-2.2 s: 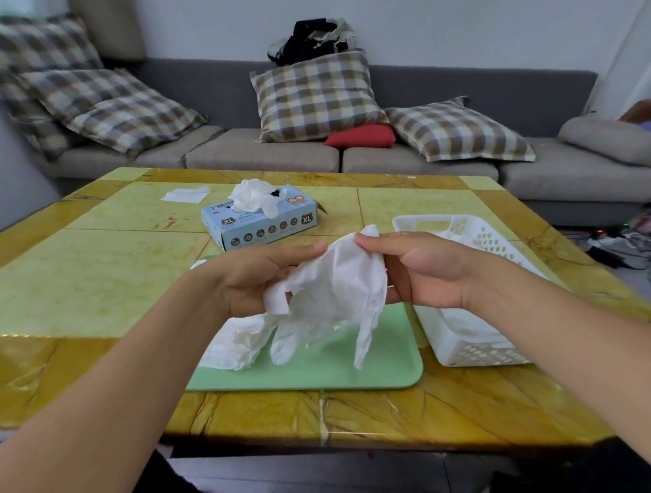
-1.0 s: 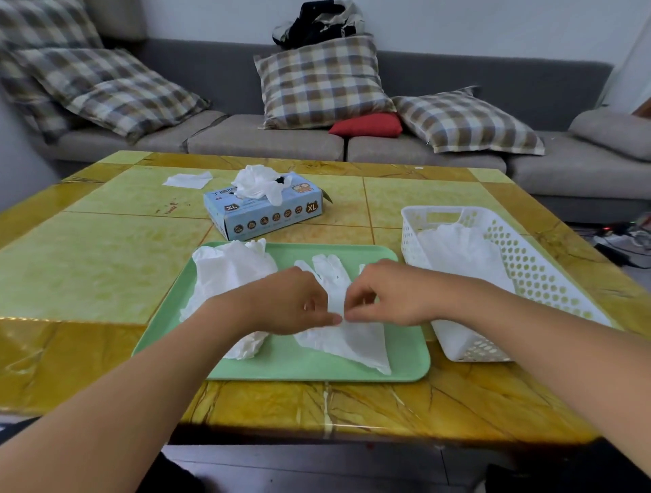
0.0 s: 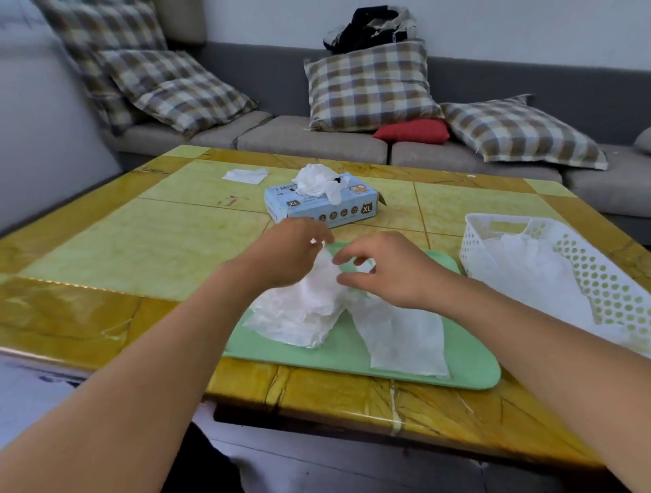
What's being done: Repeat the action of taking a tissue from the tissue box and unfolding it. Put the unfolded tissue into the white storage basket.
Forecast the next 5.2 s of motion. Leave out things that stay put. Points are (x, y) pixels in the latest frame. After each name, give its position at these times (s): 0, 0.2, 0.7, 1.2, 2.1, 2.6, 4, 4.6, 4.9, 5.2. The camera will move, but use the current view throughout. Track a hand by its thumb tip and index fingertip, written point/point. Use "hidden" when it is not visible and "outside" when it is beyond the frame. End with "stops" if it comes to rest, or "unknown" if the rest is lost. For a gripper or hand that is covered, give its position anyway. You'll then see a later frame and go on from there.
white disposable glove: (397, 327) (397, 327) (397, 327) (397, 327) (397, 327) (397, 327) (401, 336) (405, 329) (402, 304) (431, 274)
white disposable glove: hidden (287, 285) (297, 284) (401, 224) (405, 291) (398, 284) (395, 316) (406, 313) (403, 298) (436, 266)
left hand: (319, 242)/(330, 239) (276, 267)/(284, 256) (272, 267)/(292, 257) (384, 214)/(389, 203) (396, 239)/(394, 250) (387, 316)/(394, 309) (393, 340)/(364, 290) (376, 347)/(392, 342) (396, 338)/(415, 304) (429, 207)/(434, 218)
right hand: (335, 281)/(332, 258) (292, 299)/(296, 283) (325, 288)/(323, 288) (414, 155)/(407, 166) (422, 243)/(412, 240) (424, 311)/(410, 311) (397, 323)/(405, 252) (436, 369)/(415, 356) (421, 316)/(422, 319) (467, 204)/(473, 207)

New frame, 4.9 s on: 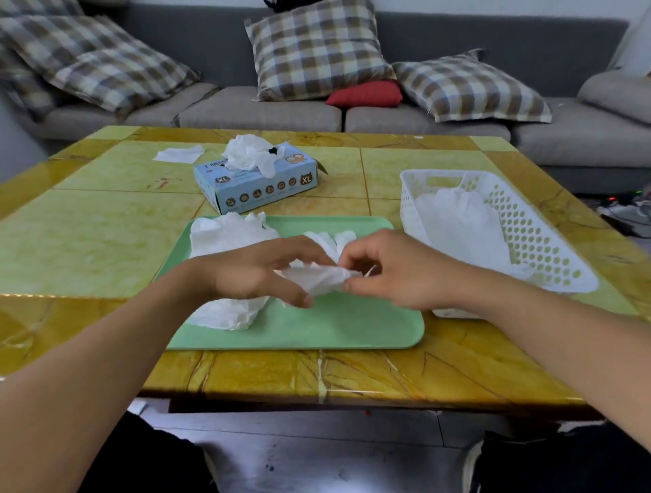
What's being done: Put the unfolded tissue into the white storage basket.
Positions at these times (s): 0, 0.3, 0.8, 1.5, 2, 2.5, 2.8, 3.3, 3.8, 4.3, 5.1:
white disposable glove: (320, 272) (342, 232) (444, 165) (520, 169) (528, 155) (516, 233) (476, 248) hidden hidden hidden hidden
white disposable glove: (320, 266) (341, 225) (441, 159) (516, 164) (516, 158) (501, 237) (465, 246) (457, 240) stops
white disposable glove: hidden hidden hidden hidden hidden hidden hidden (227, 272) (218, 268) (226, 265) (331, 246)
left hand: (310, 308)/(338, 271) (328, 168)/(339, 179) (423, 79)/(437, 87) (506, 87)/(506, 95) (481, 176)/(484, 171) (486, 230)/(487, 244) (450, 253)/(441, 236) (244, 251)/(251, 239) (211, 303)/(212, 227) (235, 282)/(224, 227) (315, 220)/(312, 183)
right hand: (343, 282)/(344, 285) (370, 161)/(373, 163) (465, 95)/(436, 103) (537, 89)/(512, 97) (516, 181)/(505, 169) (510, 241)/(486, 233) (468, 293)/(435, 220) (257, 286)/(253, 256) (258, 268)/(255, 276) (248, 279)/(253, 285) (325, 198)/(321, 178)

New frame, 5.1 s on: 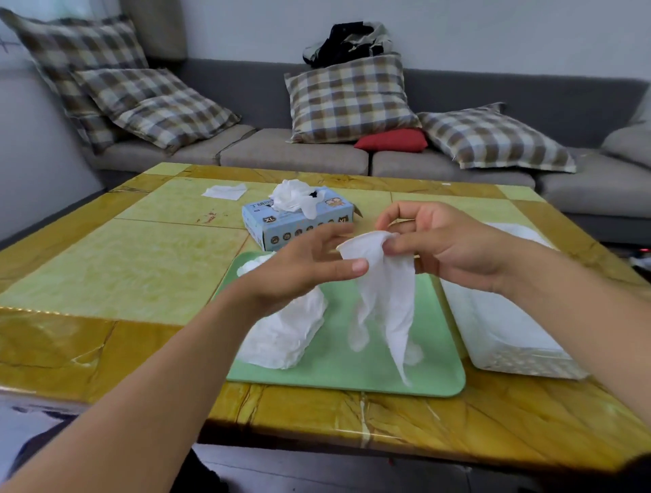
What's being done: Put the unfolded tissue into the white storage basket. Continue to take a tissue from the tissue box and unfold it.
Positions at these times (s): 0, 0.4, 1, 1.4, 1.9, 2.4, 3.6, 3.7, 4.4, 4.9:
white disposable glove: (384, 295) (381, 277) (385, 287) (399, 256) (387, 334) (388, 326) (385, 345) stops
white disposable glove: hidden hidden hidden hidden hidden hidden (273, 307) (276, 306) (349, 225) (373, 297)
left hand: (374, 272)/(362, 233) (372, 233)/(381, 248) (366, 239)/(369, 236) (368, 262)/(383, 248) (353, 347)/(368, 358) (369, 357)/(363, 329) (250, 343)/(259, 296) (247, 340)/(262, 286) (335, 290)/(323, 233) (375, 235)/(381, 245)
right hand: (379, 250)/(375, 232) (395, 260)/(380, 262) (390, 246)/(381, 243) (401, 269)/(399, 267) (413, 347)/(387, 343) (411, 272)/(402, 267) (303, 339)/(291, 327) (305, 326)/(298, 323) (366, 195)/(347, 195) (397, 248)/(383, 248)

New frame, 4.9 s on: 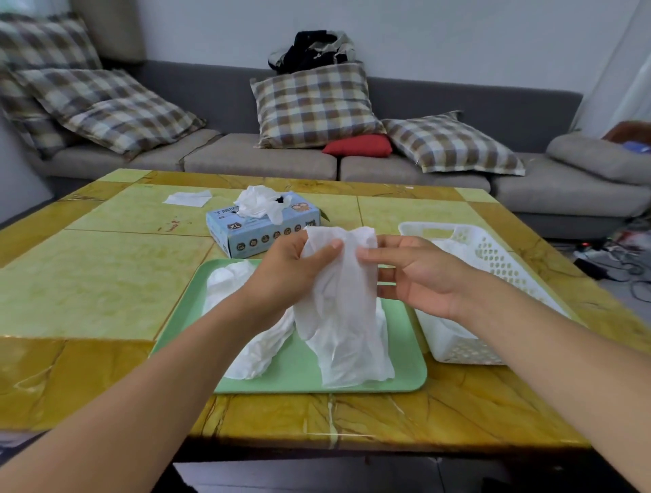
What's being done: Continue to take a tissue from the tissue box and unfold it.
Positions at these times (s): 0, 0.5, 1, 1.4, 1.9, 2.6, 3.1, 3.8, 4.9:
white disposable glove: (338, 300) (336, 212) (337, 294) (351, 312) (353, 333) stops
left hand: (337, 239)/(345, 249) (321, 168)/(341, 174) (332, 327)/(344, 325) (344, 344)/(360, 346) (328, 325)/(308, 325) (320, 332)/(316, 304) (317, 329)/(317, 311) (315, 314)/(327, 290) (335, 316)/(317, 306)
right hand: (358, 251)/(347, 252) (348, 182)/(342, 174) (376, 315)/(360, 322) (386, 358)/(381, 369) (333, 305)/(334, 298) (349, 265)/(353, 269) (352, 282)/(364, 276) (368, 281)/(364, 280) (346, 278)/(355, 278)

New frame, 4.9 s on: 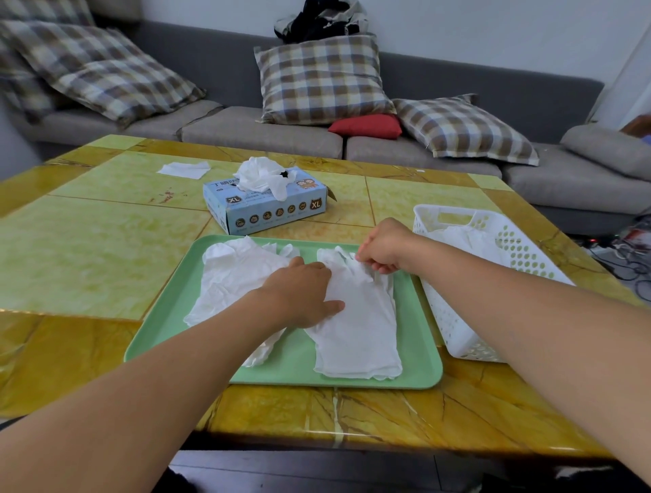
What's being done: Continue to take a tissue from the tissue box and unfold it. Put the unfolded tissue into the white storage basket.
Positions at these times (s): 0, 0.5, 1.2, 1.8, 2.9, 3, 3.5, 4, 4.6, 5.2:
white disposable glove: (356, 330) (356, 330) (356, 330) (356, 330) (363, 323) (376, 307) (442, 267) (622, 184) (570, 161) (521, 276)
white disposable glove: (356, 317) (355, 316) (354, 314) (354, 317) (347, 310) (356, 301) (402, 264) (548, 187) (531, 164) (483, 261)
left hand: (342, 303)/(321, 291) (341, 304)/(322, 281) (342, 303)/(318, 286) (342, 302)/(327, 261) (370, 380)/(367, 323) (373, 370)/(378, 299) (439, 178)/(431, 194) (594, 72)/(596, 96) (548, 143)/(548, 151) (508, 308)/(508, 313)
right hand: (354, 261)/(364, 262) (357, 260)/(374, 251) (356, 262)/(365, 263) (344, 286)/(353, 283) (372, 348)/(382, 348) (373, 306)/(380, 315) (527, 160)/(426, 203) outside/(629, 97) (573, 163)/(574, 155) (557, 314)/(530, 306)

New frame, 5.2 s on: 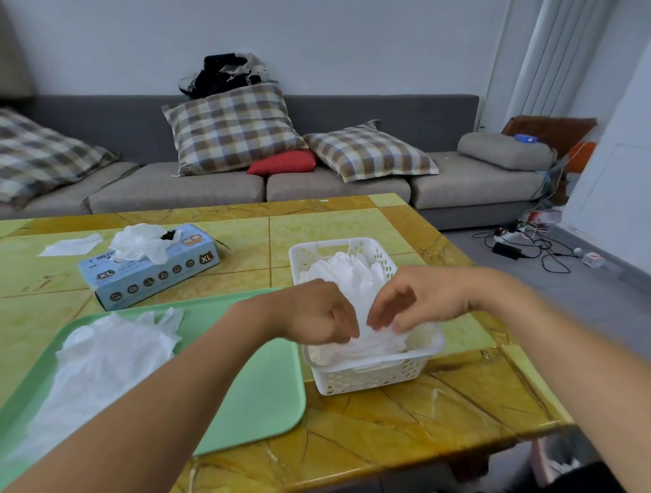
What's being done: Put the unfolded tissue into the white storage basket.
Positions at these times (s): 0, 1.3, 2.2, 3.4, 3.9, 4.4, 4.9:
white disposable glove: hidden (80, 383) (95, 346) (200, 365) (220, 306) (219, 367) (218, 357)
left hand: (344, 334)/(356, 336) (74, 376)/(79, 347) (78, 394)/(77, 322) (189, 293)/(193, 312) (202, 324)/(216, 321) (199, 398)/(215, 396) (72, 367)/(87, 343)
right hand: (390, 328)/(369, 325) (75, 393)/(78, 357) (127, 339)/(134, 326) (217, 295)/(223, 285) (239, 326)/(233, 325) (226, 393)/(220, 393) (91, 422)/(96, 406)

